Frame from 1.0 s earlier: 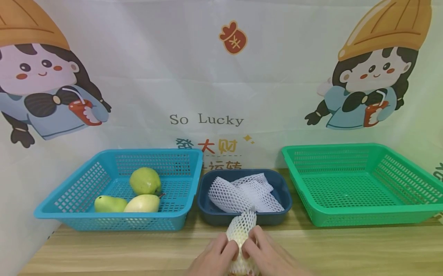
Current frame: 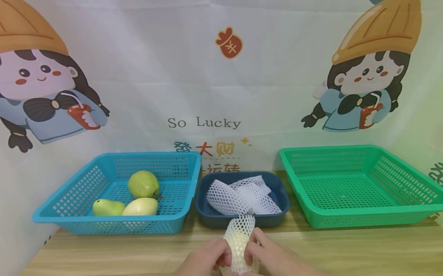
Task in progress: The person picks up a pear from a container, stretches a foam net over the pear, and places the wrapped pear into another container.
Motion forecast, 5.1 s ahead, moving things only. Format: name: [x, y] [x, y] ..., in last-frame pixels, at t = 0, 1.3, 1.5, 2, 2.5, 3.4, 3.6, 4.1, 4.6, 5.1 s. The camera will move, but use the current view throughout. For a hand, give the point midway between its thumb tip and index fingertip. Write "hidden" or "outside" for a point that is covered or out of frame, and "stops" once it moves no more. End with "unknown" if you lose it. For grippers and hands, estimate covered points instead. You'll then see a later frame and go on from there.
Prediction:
pale yellow pear: [239, 250] [240, 256] [240, 256] [236, 254] [243, 261] [242, 260] [241, 260] [239, 259] [240, 255] [240, 251]
white foam net: [239, 244] [240, 249] [240, 249] [237, 248] [244, 253] [242, 254] [241, 253] [239, 252] [240, 250] [239, 246]
left hand: [225, 256] [219, 253] [219, 252] [223, 239] [228, 247] [234, 254] [236, 253] [231, 251] [234, 250] [231, 245]
right hand: [239, 253] [241, 255] [239, 254] [242, 261] [250, 264] [234, 251] [233, 251] [233, 251] [232, 249] [237, 243]

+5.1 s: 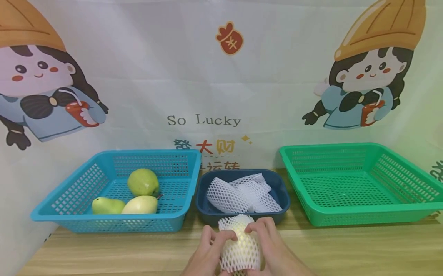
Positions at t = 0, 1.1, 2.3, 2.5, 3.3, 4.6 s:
pale yellow pear: [240, 250] [243, 259] [249, 251] [252, 242] [273, 221] [332, 154]
white foam net: [239, 245] [241, 253] [246, 246] [250, 240] [269, 219] [330, 151]
left hand: [231, 243] [225, 260] [224, 252] [225, 244] [185, 206] [177, 210]
right hand: [237, 242] [245, 239] [242, 233] [246, 226] [262, 206] [310, 152]

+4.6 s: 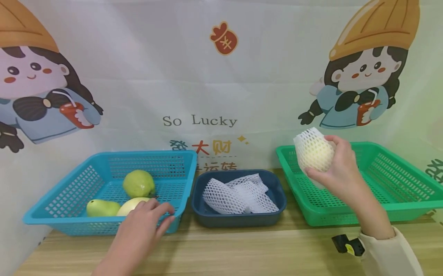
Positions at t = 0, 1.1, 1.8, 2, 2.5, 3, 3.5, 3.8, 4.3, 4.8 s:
pale yellow pear: [316, 156] [309, 189] [310, 193] [325, 192] stops
white foam net: [314, 153] [308, 187] [310, 188] [333, 191] stops
left hand: [173, 212] [173, 212] [172, 212] [172, 212] [172, 212] [172, 212] [172, 212] [172, 212] [172, 212] [158, 200]
right hand: [306, 152] [300, 184] [298, 178] [299, 174] [288, 169] [261, 186] [248, 205] [246, 207] stops

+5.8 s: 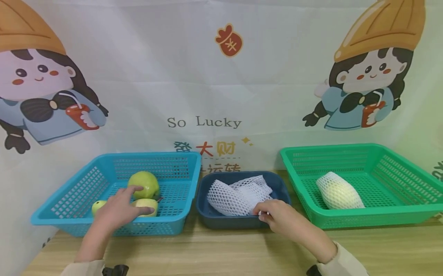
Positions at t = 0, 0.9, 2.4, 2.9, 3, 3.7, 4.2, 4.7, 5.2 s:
pale yellow pear: [145, 208] [144, 209] [135, 180] [153, 184] [159, 187] [223, 254] [227, 264] [227, 266] [232, 267]
left hand: [150, 193] [152, 203] [151, 172] [174, 175] [179, 178] [226, 244] [222, 255] [218, 255] [228, 263]

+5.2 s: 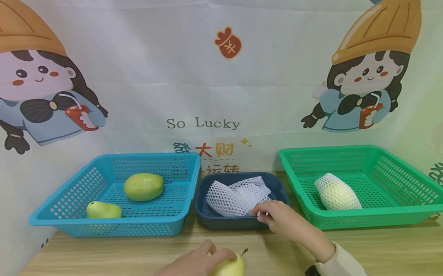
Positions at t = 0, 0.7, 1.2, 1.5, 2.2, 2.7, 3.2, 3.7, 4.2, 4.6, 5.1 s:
white foam net: [228, 200] [228, 200] [228, 200] [228, 200] [228, 200] [228, 200] [226, 199] [230, 194] [245, 180] [240, 181] [244, 189]
right hand: [248, 211] [247, 211] [248, 211] [247, 206] [237, 198] [231, 200] [234, 199] [240, 193] [247, 187] [248, 189] [252, 198]

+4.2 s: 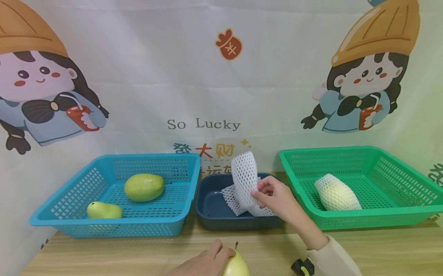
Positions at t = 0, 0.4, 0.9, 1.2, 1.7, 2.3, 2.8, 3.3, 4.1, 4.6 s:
white foam net: [246, 181] [241, 181] [244, 190] [239, 198] [241, 209] [244, 212] [246, 212] [245, 211] [239, 223] [240, 220]
right hand: [247, 188] [249, 190] [252, 198] [250, 207] [251, 221] [252, 225] [253, 225] [250, 225] [246, 235] [245, 230]

